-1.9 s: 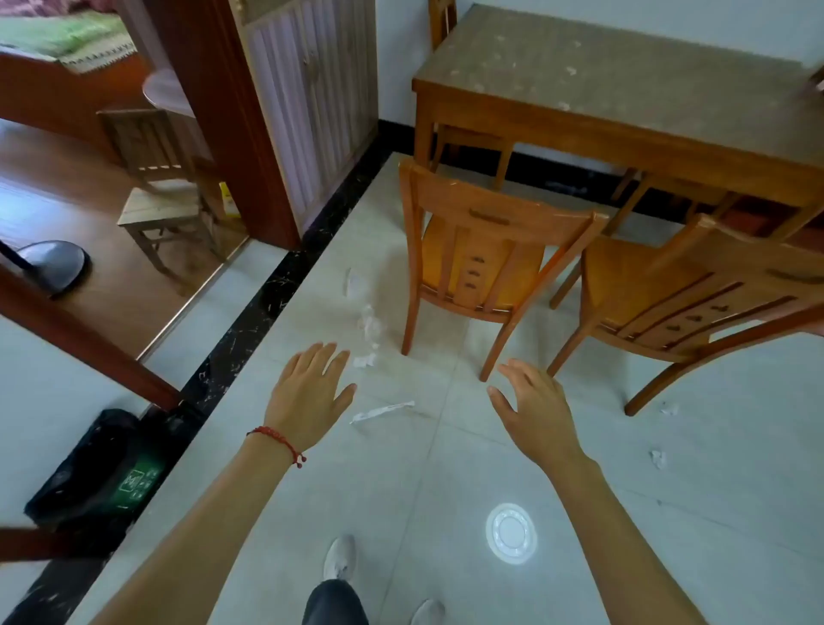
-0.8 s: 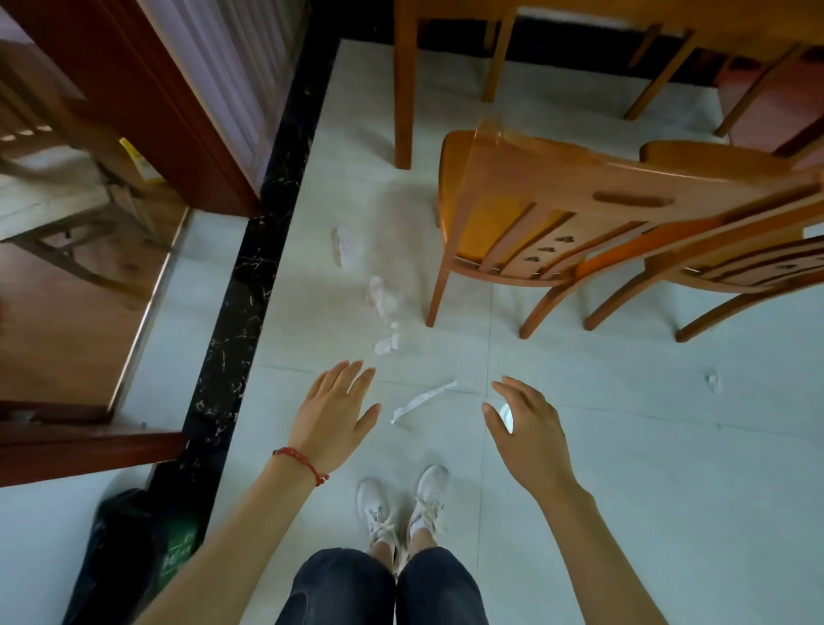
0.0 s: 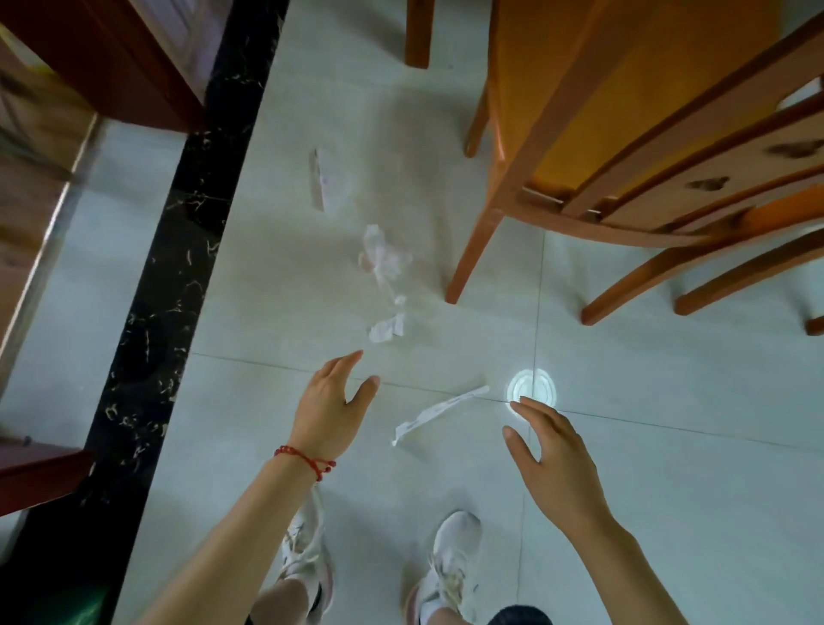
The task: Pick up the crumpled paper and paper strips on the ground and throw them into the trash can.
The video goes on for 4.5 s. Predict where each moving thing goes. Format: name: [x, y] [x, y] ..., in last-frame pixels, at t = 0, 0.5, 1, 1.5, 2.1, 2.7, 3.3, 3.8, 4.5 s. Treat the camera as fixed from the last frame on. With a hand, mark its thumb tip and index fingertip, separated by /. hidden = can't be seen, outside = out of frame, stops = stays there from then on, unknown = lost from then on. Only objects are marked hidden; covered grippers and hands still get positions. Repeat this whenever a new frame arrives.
crumpled white tissue: [386, 329] [386, 329] [396, 325] [404, 324] [407, 367] [393, 364] [383, 364] [366, 369] outside
long white and yellow paper strip: [438, 410] [438, 410] [438, 410] [438, 410] [438, 410] [435, 408] [437, 403] [439, 411] [340, 435]
left hand: [374, 373]/[360, 346] [386, 347]/[372, 328] [402, 330]/[388, 313] [406, 330]/[399, 316] [402, 356]/[403, 351] [384, 358]/[384, 353] [376, 362]/[375, 358] [353, 371]/[351, 365] outside
right hand: [505, 430]/[508, 401] [463, 393]/[466, 375] [462, 387]/[464, 371] [462, 399]/[463, 382] [457, 408]/[460, 405] [438, 374]/[447, 383] [439, 375]/[437, 375] [440, 370]/[442, 371] [298, 294]/[303, 272]

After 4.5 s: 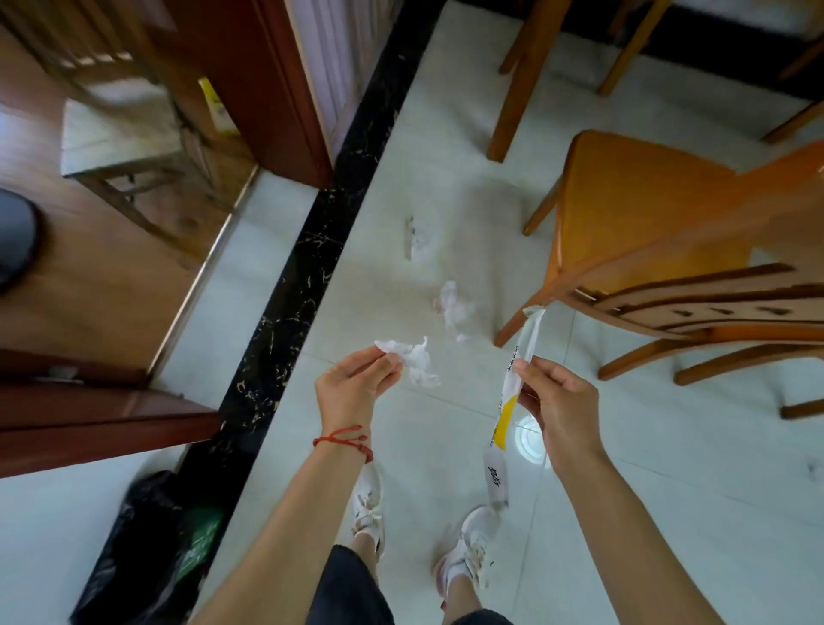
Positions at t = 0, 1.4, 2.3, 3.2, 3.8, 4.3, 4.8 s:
crumpled white tissue: [412, 358] outside outside outside [95, 621] stops
long white and yellow paper strip: [509, 407] [260, 586] outside [165, 562] [166, 559] [144, 567] [162, 543]
left hand: [396, 360]/[392, 351] outside outside outside outside outside outside
right hand: [514, 362]/[516, 355] outside outside [67, 579]/[61, 583] [66, 584]/[63, 585] [67, 591]/[69, 592] [81, 589]/[98, 580]

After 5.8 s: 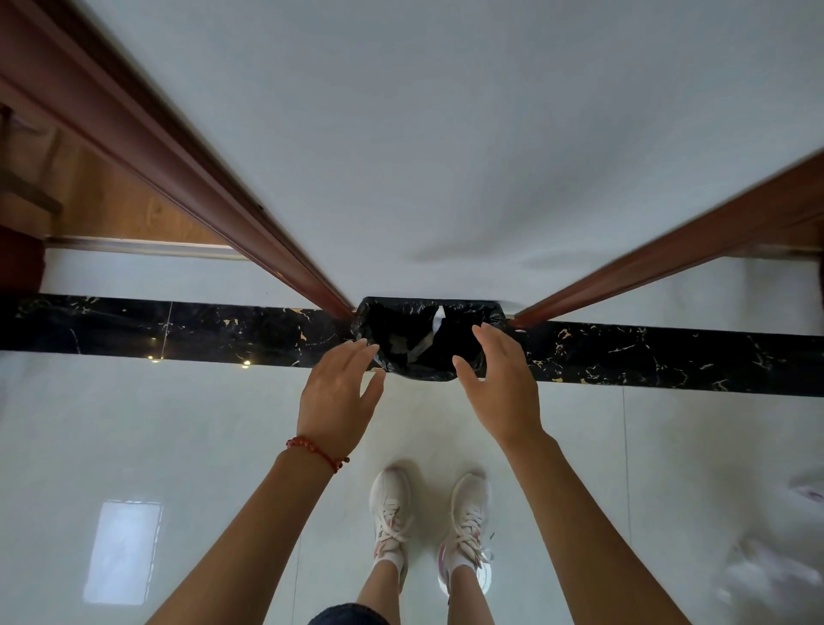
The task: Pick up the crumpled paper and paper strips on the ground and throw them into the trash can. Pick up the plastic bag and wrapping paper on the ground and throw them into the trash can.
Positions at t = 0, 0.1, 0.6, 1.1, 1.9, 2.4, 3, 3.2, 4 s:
left hand: [380, 376]/[371, 357] [386, 378]/[375, 359] [460, 433]/[436, 385] outside/[686, 521] outside outside outside outside outside
right hand: [456, 356]/[473, 326] [466, 367]/[485, 338] [604, 443]/[625, 389] outside outside outside outside outside outside

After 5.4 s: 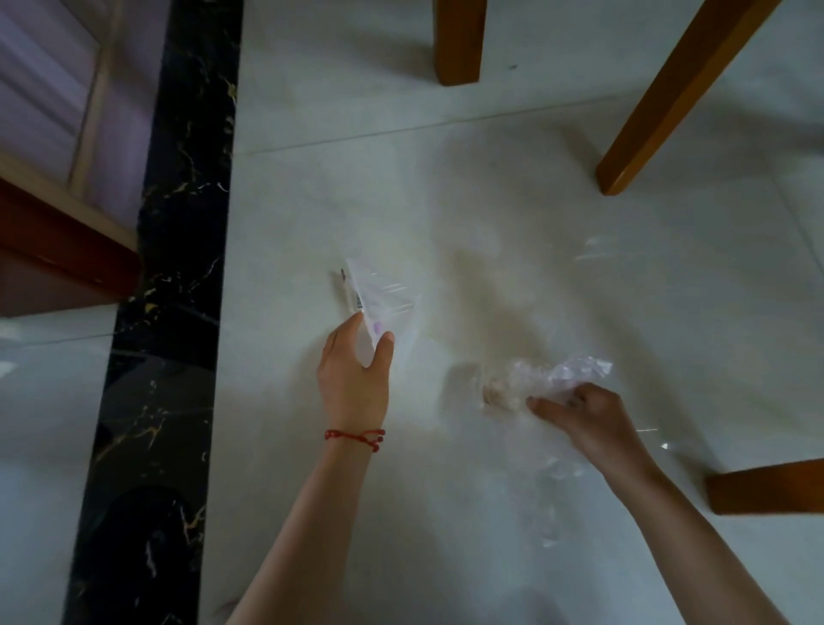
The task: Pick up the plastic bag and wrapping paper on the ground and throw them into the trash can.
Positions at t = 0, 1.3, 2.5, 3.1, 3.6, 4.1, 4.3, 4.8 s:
crumpled clear plastic bag: [534, 402] [540, 335] hidden hidden hidden hidden hidden hidden
flat translucent wrapper: [379, 304] [364, 268] hidden hidden hidden hidden hidden hidden
left hand: [387, 329]/[360, 312] [366, 276]/[363, 269] unknown
right hand: [524, 401]/[551, 415] [519, 295]/[539, 327] unknown

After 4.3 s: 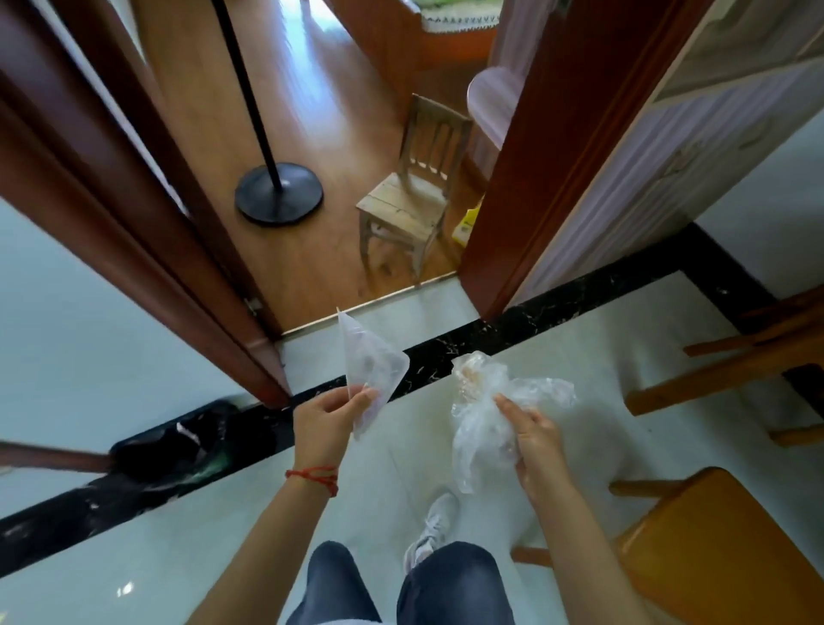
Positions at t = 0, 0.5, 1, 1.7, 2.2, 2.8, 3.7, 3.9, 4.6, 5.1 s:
crumpled clear plastic bag: [489, 410] [400, 459] [336, 519] [213, 536] [214, 484] [226, 464] [236, 459] [229, 460] [173, 455] [173, 455]
flat translucent wrapper: [369, 366] [204, 524] outside outside outside [56, 482] [104, 452] [104, 452] hidden hidden
left hand: [375, 389]/[371, 384] [216, 547]/[215, 547] outside outside outside [69, 493]/[61, 496] [87, 459]/[87, 456] [84, 473]/[79, 464] [38, 491]/[42, 485] [18, 497]/[23, 490]
right hand: [491, 399]/[493, 405] [367, 487]/[384, 487] [282, 606]/[302, 611] outside [100, 498]/[109, 500] [141, 456]/[149, 454] [159, 448]/[166, 448] [156, 449]/[161, 454] [136, 438]/[162, 434] [98, 456]/[121, 424]

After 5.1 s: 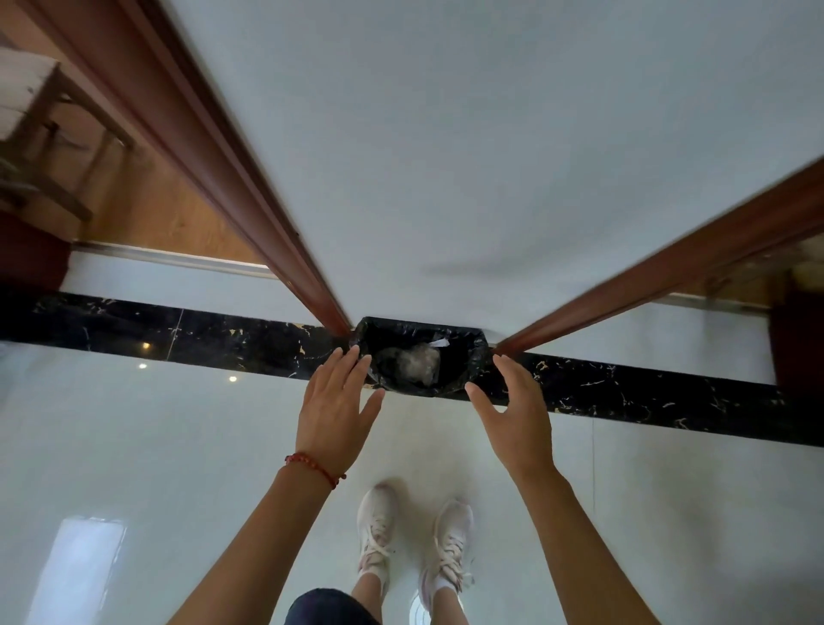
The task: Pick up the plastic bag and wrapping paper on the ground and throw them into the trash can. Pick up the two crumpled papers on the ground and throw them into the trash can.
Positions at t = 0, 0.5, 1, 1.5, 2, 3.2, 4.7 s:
left hand: [380, 387]/[364, 367] [448, 434]/[415, 384] [673, 486]/[587, 387] outside/[717, 462] unknown
right hand: [468, 383]/[493, 351] [593, 430]/[626, 367] outside unknown

